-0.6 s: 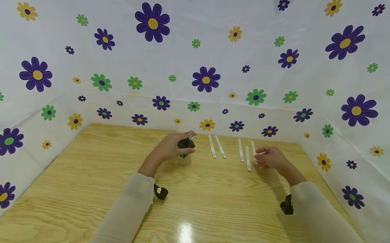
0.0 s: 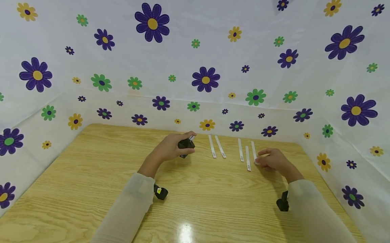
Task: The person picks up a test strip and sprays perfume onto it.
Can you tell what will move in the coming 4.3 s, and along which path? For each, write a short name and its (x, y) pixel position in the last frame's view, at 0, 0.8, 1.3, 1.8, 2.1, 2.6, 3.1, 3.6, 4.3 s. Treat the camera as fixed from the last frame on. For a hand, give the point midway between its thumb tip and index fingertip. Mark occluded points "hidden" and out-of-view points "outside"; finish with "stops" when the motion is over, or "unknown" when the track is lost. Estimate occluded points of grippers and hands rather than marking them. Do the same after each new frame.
white paper test strip: (254, 152) (254, 152) (254, 152) (250, 151) (249, 150) (249, 152) (247, 150) (234, 150) (221, 150)
right hand: (256, 157) (256, 159) (255, 158) (256, 159) (255, 159) (255, 160) (252, 158) (242, 158) (228, 157)

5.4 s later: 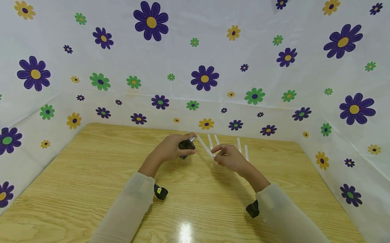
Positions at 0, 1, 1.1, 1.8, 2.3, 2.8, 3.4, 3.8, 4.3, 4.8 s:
right hand: (213, 155) (212, 156) (213, 156) (213, 157) (213, 157) (212, 157) (213, 155) (212, 152) (208, 149) (207, 147)

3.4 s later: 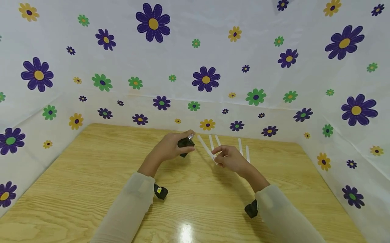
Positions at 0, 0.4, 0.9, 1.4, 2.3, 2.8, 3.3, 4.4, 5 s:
right hand: (214, 155) (213, 152) (209, 150) (208, 148) (210, 149) (209, 148) (210, 146) (233, 148) (244, 154)

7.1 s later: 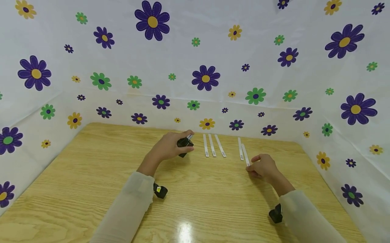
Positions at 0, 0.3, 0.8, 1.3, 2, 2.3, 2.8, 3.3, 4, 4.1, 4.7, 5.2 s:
white paper test strip: (246, 155) (244, 154) (241, 153) (229, 150) (209, 143) (204, 142) (200, 143) stops
right hand: (248, 164) (248, 165) (247, 166) (237, 161) (217, 153) (212, 151) (209, 151) stops

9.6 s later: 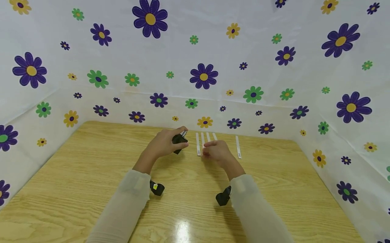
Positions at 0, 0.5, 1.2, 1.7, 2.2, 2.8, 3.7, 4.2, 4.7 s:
white paper test strip: (238, 147) (238, 147) (238, 147) (238, 147) (236, 145) (235, 145) (228, 144) stops
right hand: (204, 147) (216, 145) (231, 147) (241, 150) (239, 154) stops

